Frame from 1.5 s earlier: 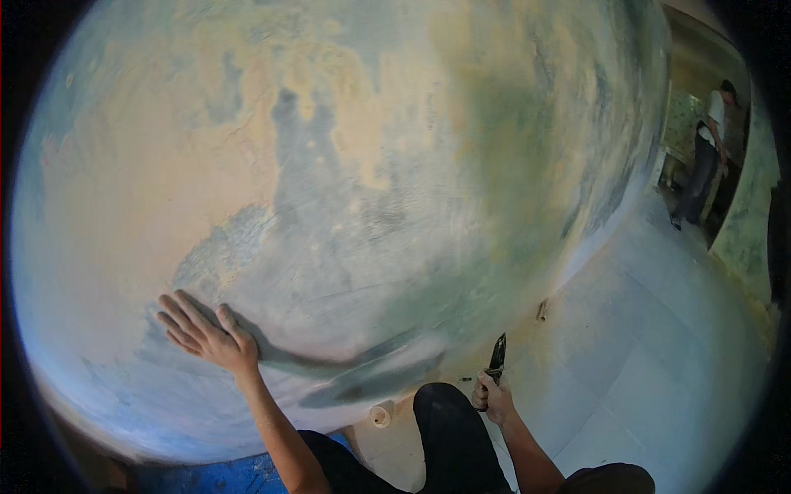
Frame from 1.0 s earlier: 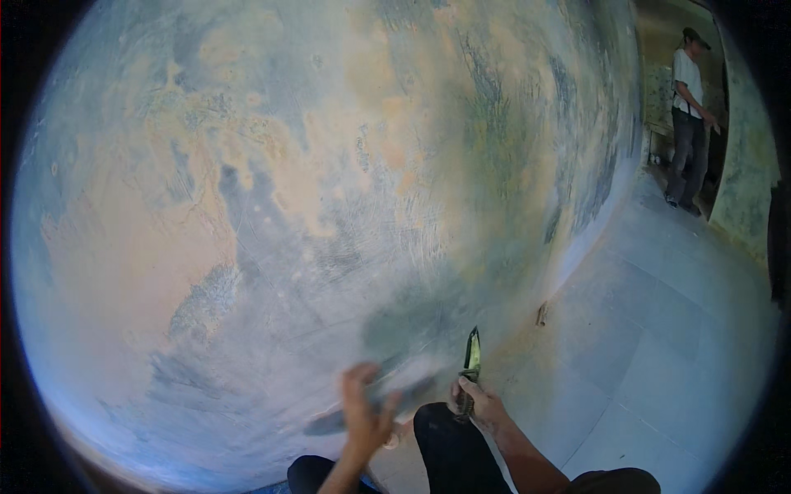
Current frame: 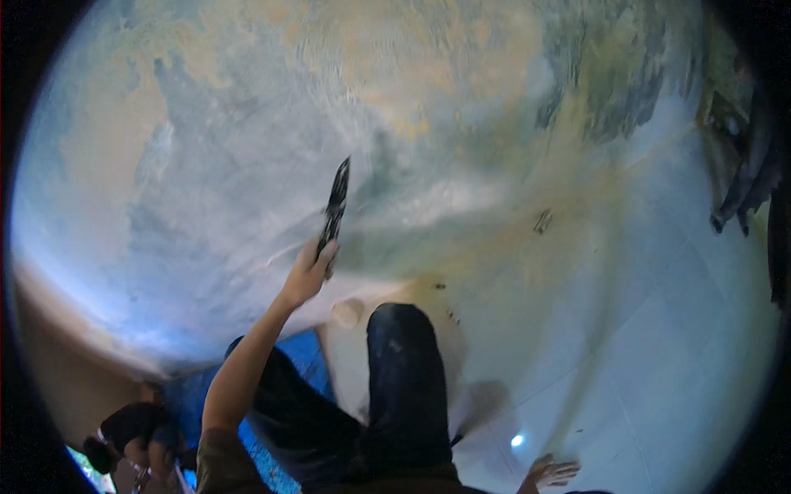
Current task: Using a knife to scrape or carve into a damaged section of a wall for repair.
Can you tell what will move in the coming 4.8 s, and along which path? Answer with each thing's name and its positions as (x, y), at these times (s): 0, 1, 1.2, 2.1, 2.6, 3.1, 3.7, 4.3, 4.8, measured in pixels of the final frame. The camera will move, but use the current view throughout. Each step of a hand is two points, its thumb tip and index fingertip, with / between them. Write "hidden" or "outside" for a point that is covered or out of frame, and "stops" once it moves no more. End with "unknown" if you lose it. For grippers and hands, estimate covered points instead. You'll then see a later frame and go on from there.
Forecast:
black folding knife: (334, 212) (310, 243) (307, 232) (300, 312) (303, 331) (300, 326) (297, 327) (302, 327) (322, 310)
small whitish plastic cup: (347, 312) (347, 312) (347, 312) (358, 304) (348, 290) (643, 186) (736, 157) (745, 117) (743, 102)
left hand: (334, 245)/(333, 251) (318, 270)/(294, 290) (307, 265)/(289, 289) (313, 321)/(316, 332) (315, 335)/(315, 338) (310, 331)/(314, 339) (310, 330)/(307, 331) (309, 330)/(311, 336) (332, 321)/(335, 329)
right hand: (560, 431)/(584, 436) (547, 422)/(576, 422) (555, 427)/(581, 433) (361, 317)/(374, 288) (352, 301)/(356, 279) (644, 182)/(650, 169) (731, 153)/(732, 162) (738, 121)/(741, 126) (575, 212)/(577, 208)

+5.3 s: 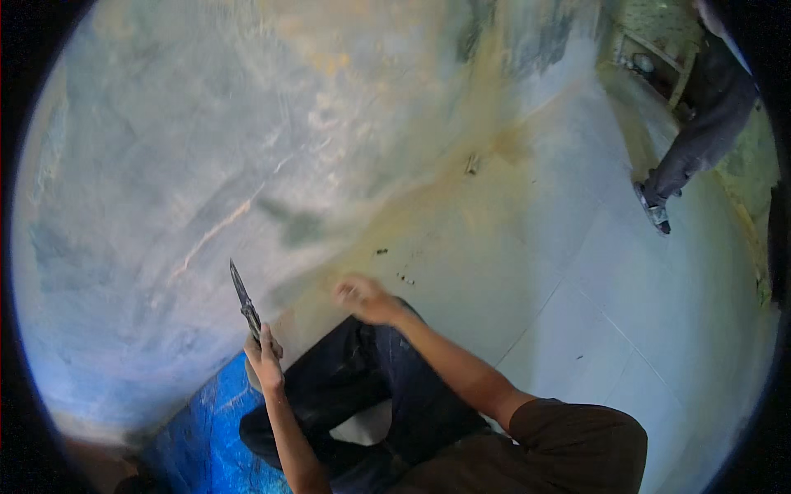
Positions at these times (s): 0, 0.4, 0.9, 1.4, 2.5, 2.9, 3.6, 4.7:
black folding knife: (248, 309) (259, 335) (257, 340) (259, 338) (243, 345) (220, 360) (243, 347) (255, 340)
small bits of debris: (407, 279) (407, 279) (407, 275) (405, 271) (474, 303) (460, 315) (459, 318) (466, 321)
left hand: (262, 325)/(268, 343) (274, 347)/(277, 359) (271, 350)/(275, 362) (277, 351)/(276, 343) (258, 356)/(265, 370) (235, 368)/(248, 386) (256, 358)/(266, 370) (269, 354)/(277, 367)
right hand: (340, 300)/(338, 296) (416, 278)/(420, 273) (412, 280)/(415, 274) (409, 278)/(409, 267) (473, 307)/(473, 299) (460, 323)/(461, 312) (448, 335)/(449, 330) (478, 330)/(481, 325)

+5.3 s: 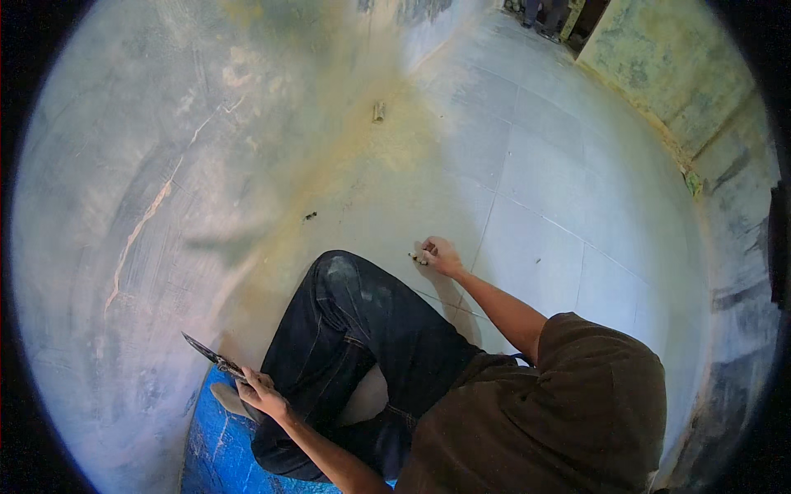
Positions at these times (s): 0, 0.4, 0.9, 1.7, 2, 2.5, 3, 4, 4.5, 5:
black folding knife: (221, 362) (224, 362) (231, 360) (225, 361) (217, 371) (267, 340) (300, 283) hidden hidden hidden
left hand: (244, 367)/(253, 380) (245, 367)/(255, 380) (249, 366)/(252, 370) (245, 368)/(249, 369) (241, 377)/(221, 368) (291, 361)/(300, 374) (325, 313)/(330, 313) unknown
right hand: (422, 252)/(425, 249) (415, 243)/(415, 239) (416, 271)/(412, 257) (415, 267)/(405, 260) unknown

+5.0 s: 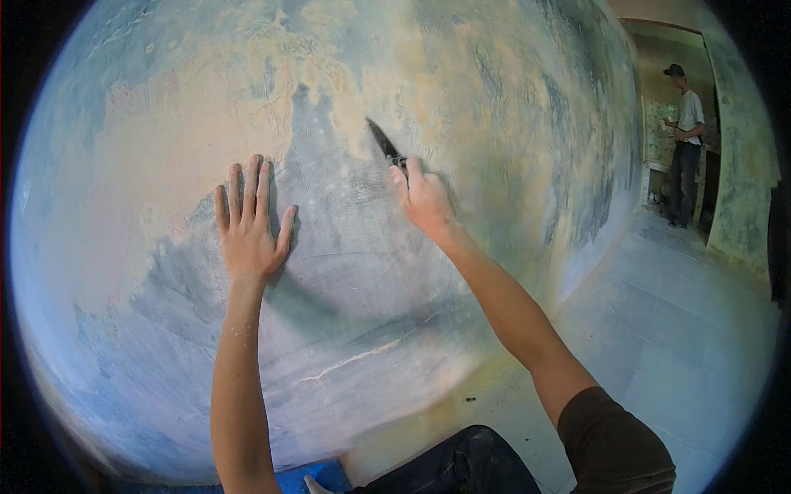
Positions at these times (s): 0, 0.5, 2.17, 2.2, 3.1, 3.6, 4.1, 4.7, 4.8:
black folding knife: (394, 157) (384, 175) (378, 159) (378, 163) (378, 174) (408, 225) (543, 448) (509, 370) (485, 379)
right hand: (389, 179)/(402, 176) (383, 190)/(400, 189) (376, 179)/(394, 178) (375, 180)/(394, 180) (376, 189)/(398, 188) (416, 249)/(425, 253) (544, 455)/(533, 464) (509, 374)/(506, 386) (488, 386)/(486, 395)

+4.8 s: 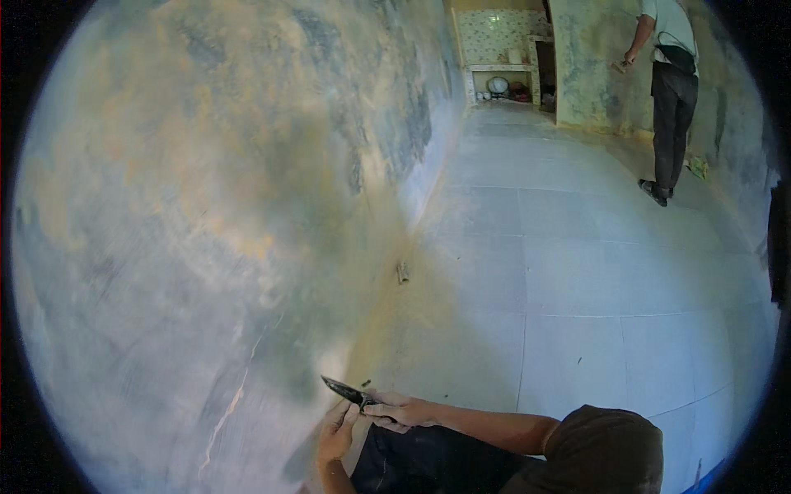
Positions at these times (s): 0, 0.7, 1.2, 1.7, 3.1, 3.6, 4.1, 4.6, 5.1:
black folding knife: (361, 399) (319, 493) (354, 431) (356, 426) (269, 447) (256, 449) (254, 454) (256, 452) (265, 443)
left hand: (354, 409)/(359, 399) outside/(322, 488) (352, 432)/(360, 435) (358, 433)/(358, 428) (223, 480)/outside (250, 472)/outside unknown
right hand: (368, 406)/(373, 414) outside (362, 446)/(346, 438) (363, 436)/(359, 437) (278, 455)/(287, 445) (265, 458)/(273, 447) (262, 461)/(274, 450) (264, 460)/(273, 449) (273, 453)/(282, 447)

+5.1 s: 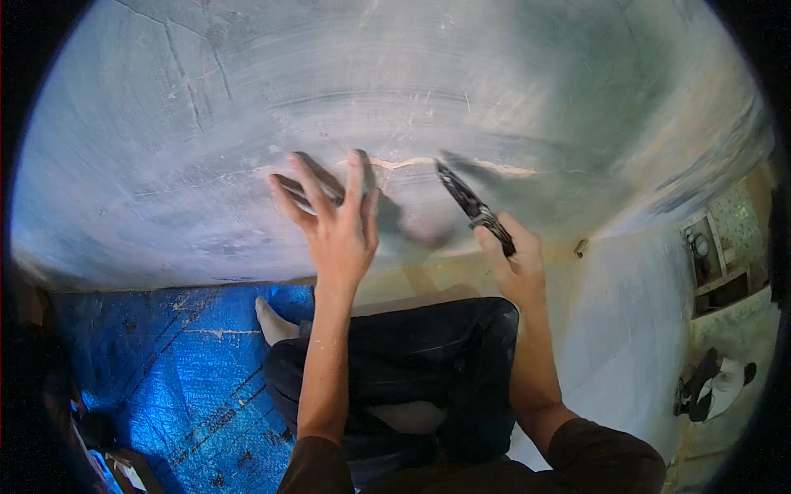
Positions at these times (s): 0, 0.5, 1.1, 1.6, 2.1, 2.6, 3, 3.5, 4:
black folding knife: (478, 212) (486, 234) (464, 212) (421, 207) (422, 210) (416, 205) (417, 205) (410, 203) (407, 201)
left hand: (376, 195)/(347, 155) (378, 204)/(369, 161) (372, 210)/(353, 187) (405, 207)/(393, 226) (405, 205)/(386, 233) (405, 205)/(390, 235) (407, 207)/(392, 237) (403, 206)/(392, 238) (399, 203)/(394, 235)
right hand: (476, 231)/(486, 237) (487, 251)/(489, 260) (458, 227)/(466, 233) (412, 223)/(422, 226) (417, 221)/(429, 224) (414, 224)/(426, 224) stops

